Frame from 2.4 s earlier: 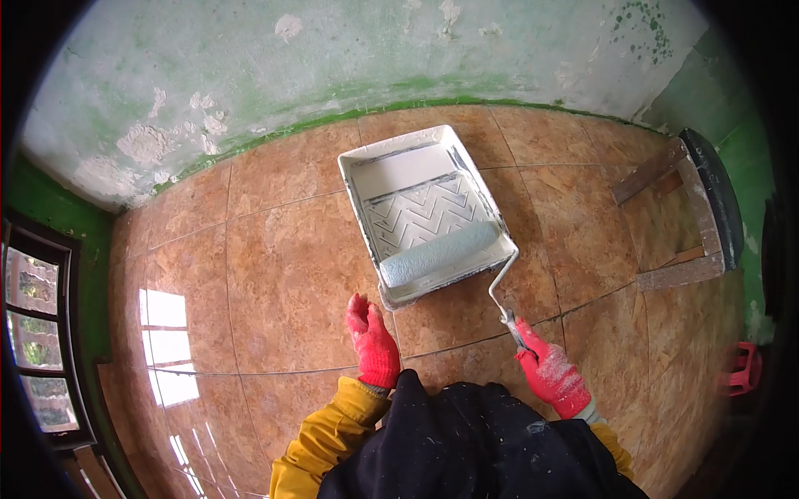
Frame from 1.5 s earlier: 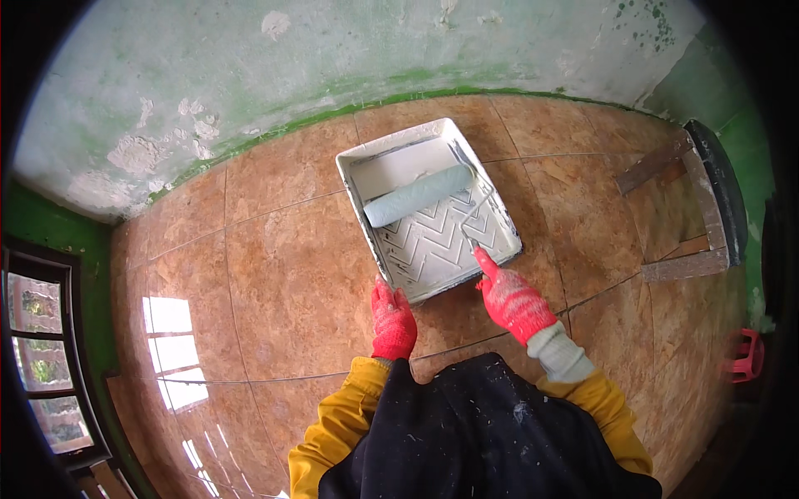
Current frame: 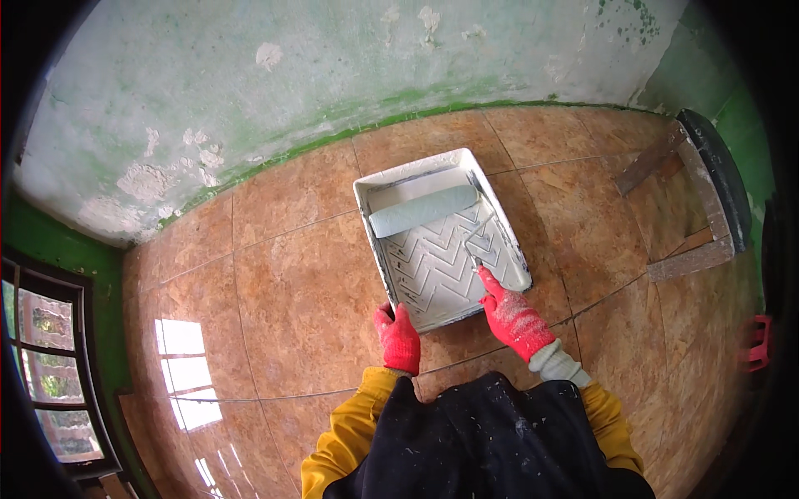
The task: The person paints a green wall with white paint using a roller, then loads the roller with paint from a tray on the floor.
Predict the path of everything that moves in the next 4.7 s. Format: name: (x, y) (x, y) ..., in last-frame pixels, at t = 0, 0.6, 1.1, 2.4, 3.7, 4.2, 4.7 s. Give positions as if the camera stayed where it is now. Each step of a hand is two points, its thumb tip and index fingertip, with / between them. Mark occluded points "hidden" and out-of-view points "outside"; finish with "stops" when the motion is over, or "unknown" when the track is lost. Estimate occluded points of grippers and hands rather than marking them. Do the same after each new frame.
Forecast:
paint roller: (426, 211) (379, 187) (399, 157) (393, 177) (396, 194) (388, 184) (388, 173)
white paint tray: (441, 240) (419, 248) stops
left hand: (401, 306)/(395, 304) (386, 319)/(380, 317) (419, 295)/(406, 282) (455, 272)/(469, 288) (455, 280)/(467, 294) (453, 276)/(460, 297) (454, 276)/(462, 298)
right hand: (486, 298)/(481, 267) (453, 291)/(449, 282) (455, 299)/(458, 299) (451, 312)/(445, 290) (460, 328)/(462, 339) (451, 318)/(454, 329) (455, 319)/(448, 321)

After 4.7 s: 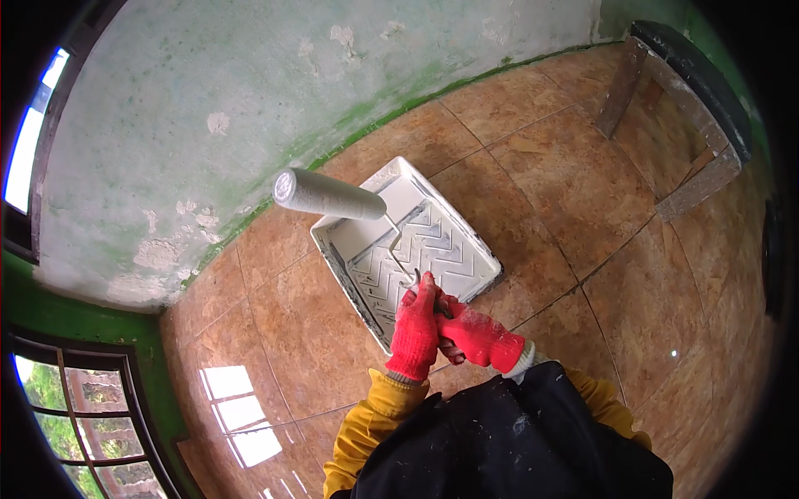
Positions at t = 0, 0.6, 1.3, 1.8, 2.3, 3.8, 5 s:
paint roller: (335, 197) (341, 187) (317, 207) (321, 241) (325, 213) hidden (606, 33)
left hand: (423, 275)/(439, 295) (431, 274)/(440, 291) (415, 281)/(440, 302) (424, 304)/(440, 299) (438, 282)/(439, 265) unknown
right hand: (432, 318)/(430, 320) (434, 314)/(432, 318) (433, 344)/(425, 319) (425, 323)/(425, 308) (424, 295)/(420, 271) unknown

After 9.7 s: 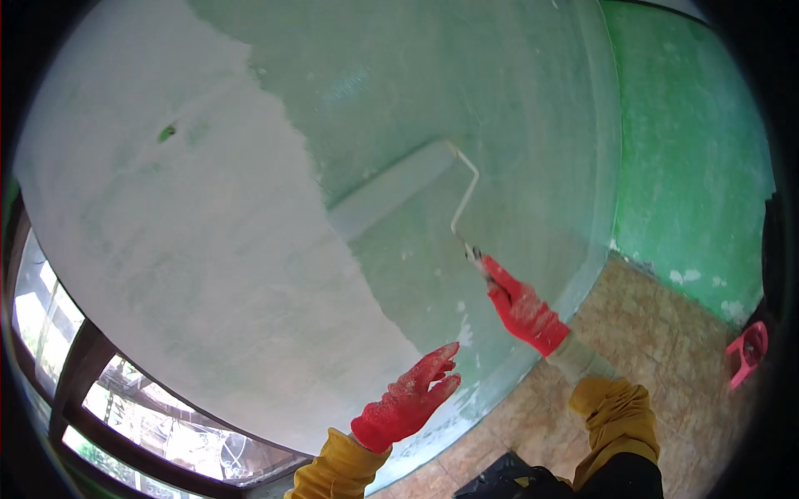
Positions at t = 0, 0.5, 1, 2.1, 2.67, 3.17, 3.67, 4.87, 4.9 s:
paint roller: (392, 190) (379, 165) (442, 336) (450, 372) (433, 319) (463, 376) (461, 371) (481, 417) (481, 416)
left hand: (450, 383)/(454, 349) (469, 403)/(476, 380) (477, 420)/(481, 410) (492, 427)/(493, 424) (482, 409)/(483, 402) (481, 434)/(481, 428) (480, 441)/(480, 435) (479, 451)/(478, 448) (479, 450)/(479, 447)
right hand: (491, 289)/(486, 259) (473, 269)/(470, 279) (496, 387)/(500, 391) (493, 409)/(496, 410) (480, 375)/(481, 375) (494, 410)/(495, 411) (493, 403)/(494, 404) (504, 435)/(508, 439) (504, 435)/(508, 439)

